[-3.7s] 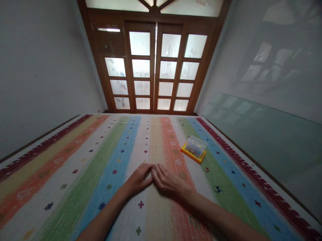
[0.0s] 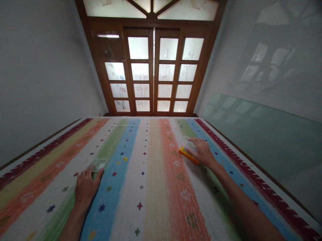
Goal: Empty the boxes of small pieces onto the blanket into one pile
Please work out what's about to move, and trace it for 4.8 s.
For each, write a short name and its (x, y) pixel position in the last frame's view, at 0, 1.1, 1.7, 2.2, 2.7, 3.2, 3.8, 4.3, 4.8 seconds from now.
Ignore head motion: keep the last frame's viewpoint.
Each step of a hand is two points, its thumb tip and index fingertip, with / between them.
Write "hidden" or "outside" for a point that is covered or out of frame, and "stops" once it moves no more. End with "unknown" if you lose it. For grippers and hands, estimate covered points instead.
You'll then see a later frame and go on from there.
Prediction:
clear plastic box for cream pieces: (190, 144) (154, 172) (155, 170) (154, 170) (155, 172) (154, 170) (159, 175) (153, 174) (114, 157)
left hand: (102, 169)/(95, 168) (154, 182)/(151, 161) (156, 177)/(153, 160) (154, 175)/(154, 161) (156, 178)/(155, 162) (155, 176)/(155, 162) (157, 181)/(157, 163) (148, 178)/(149, 164) (116, 163)/(108, 152)
right hand: (187, 148)/(187, 141) (160, 180)/(155, 170) (159, 178)/(156, 167) (159, 176)/(156, 167) (158, 179)/(157, 170) (159, 175)/(155, 168) (165, 154)/(164, 154) (164, 154)/(159, 155) (167, 162)/(161, 164)

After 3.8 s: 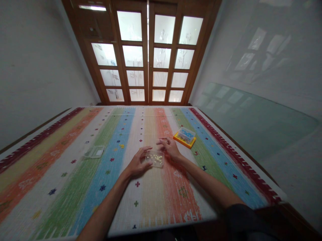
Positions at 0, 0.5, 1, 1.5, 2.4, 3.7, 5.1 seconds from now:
clear plastic box for cream pieces: (154, 158) (149, 157) (110, 144) (113, 141) (117, 140) (110, 136) (102, 140)
left hand: (152, 163)/(152, 148) (145, 161)/(145, 149) (112, 150)/(104, 139) (112, 147)/(111, 136) (115, 148)/(121, 140) (112, 137)/(104, 134) (106, 146)/(105, 145)
right hand: (160, 140)/(159, 140) (159, 140)/(154, 142) (162, 148)/(157, 149) (160, 150)/(156, 151) (160, 152)/(156, 152) (160, 155)/(156, 154) (181, 137)/(178, 134)

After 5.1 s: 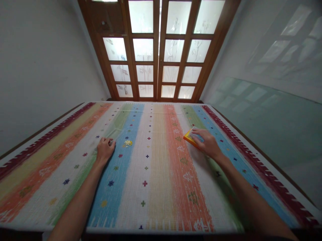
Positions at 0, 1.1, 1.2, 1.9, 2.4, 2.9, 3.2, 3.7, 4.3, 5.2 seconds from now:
clear plastic box for blue pieces: (198, 135) (172, 157) (169, 158) (168, 157) (165, 158) (163, 156) (161, 157) (161, 154) (166, 162) (124, 140)
left hand: (115, 141)/(114, 141) (113, 143)/(114, 143) (113, 142)/(114, 143) (135, 143)/(132, 135) (134, 142)/(136, 136) (134, 146)/(135, 134) (159, 167)/(158, 145) (163, 165)/(162, 146) (159, 171)/(164, 155) (124, 147)/(116, 131)
right hand: (193, 137)/(190, 134) (172, 164)/(169, 152) (172, 165)/(167, 153) (170, 164)/(164, 152) (168, 164)/(163, 154) (167, 164)/(162, 154) (164, 164)/(161, 154) (164, 158)/(163, 155) (168, 138)/(166, 144) (173, 148)/(168, 153)

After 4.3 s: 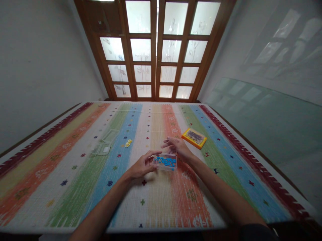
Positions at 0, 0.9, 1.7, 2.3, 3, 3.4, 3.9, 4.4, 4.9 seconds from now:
clear plastic box for blue pieces: (165, 161) (123, 139) (126, 136) (127, 135) (128, 126) stops
left hand: (158, 169)/(162, 153) (122, 146)/(115, 131) (120, 145)/(125, 135) (120, 147)/(127, 139) (128, 131)/(123, 118) (130, 128)/(126, 128) (128, 131)/(126, 132) (121, 135)/(122, 130) (121, 135)/(123, 131)
right hand: (166, 137)/(164, 143) (171, 147)/(166, 152) (172, 150)/(168, 153) (171, 150)/(167, 153) (170, 152)/(166, 153) stops

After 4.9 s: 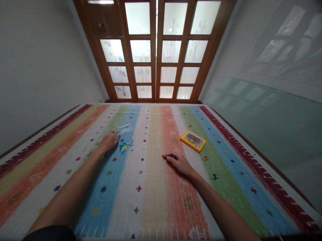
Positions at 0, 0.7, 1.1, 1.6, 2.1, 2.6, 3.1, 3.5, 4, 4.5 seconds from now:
clear plastic box for brown pieces: (194, 139) (194, 139) (194, 139) (194, 139) (194, 139) (194, 139) (194, 139) (192, 138) (192, 139) (169, 156)
left hand: (117, 138)/(120, 133) (120, 135)/(120, 136) (127, 145)/(128, 140) (133, 145)/(134, 144) (134, 143)/(133, 142) (130, 142)/(131, 143) (133, 140)/(129, 145) (136, 144)/(131, 144) (131, 141)/(131, 139) (119, 138)/(123, 134)
right hand: (166, 157)/(163, 157) (167, 158)/(163, 157) (166, 157)/(163, 157) (166, 158)/(163, 158) (167, 158)/(163, 158) (167, 158)/(163, 158) (167, 157)/(164, 158) (190, 141)/(189, 141) (188, 140)/(189, 135) (169, 162)/(165, 153)

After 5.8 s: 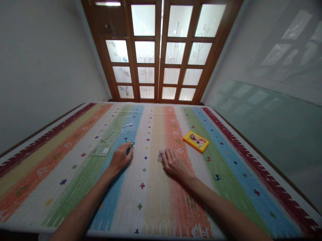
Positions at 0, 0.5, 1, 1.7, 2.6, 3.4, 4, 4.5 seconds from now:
clear plastic box for brown pieces: (163, 156) (162, 156) (164, 157) (166, 156) (158, 159) (150, 159) (120, 140) (122, 140)
left hand: (131, 149)/(133, 143) (130, 144)/(131, 139) (125, 141)/(125, 137) (125, 145)/(125, 140) (154, 165)/(152, 148) (146, 168)/(144, 146) (121, 146)/(112, 132) (123, 148)/(121, 136)
right hand: (166, 161)/(162, 152) (166, 160)/(162, 152) (167, 158)/(163, 151) (170, 152)/(168, 150) (165, 151)/(162, 155) (164, 146)/(161, 149) (162, 154)/(163, 155) (162, 156)/(163, 158)

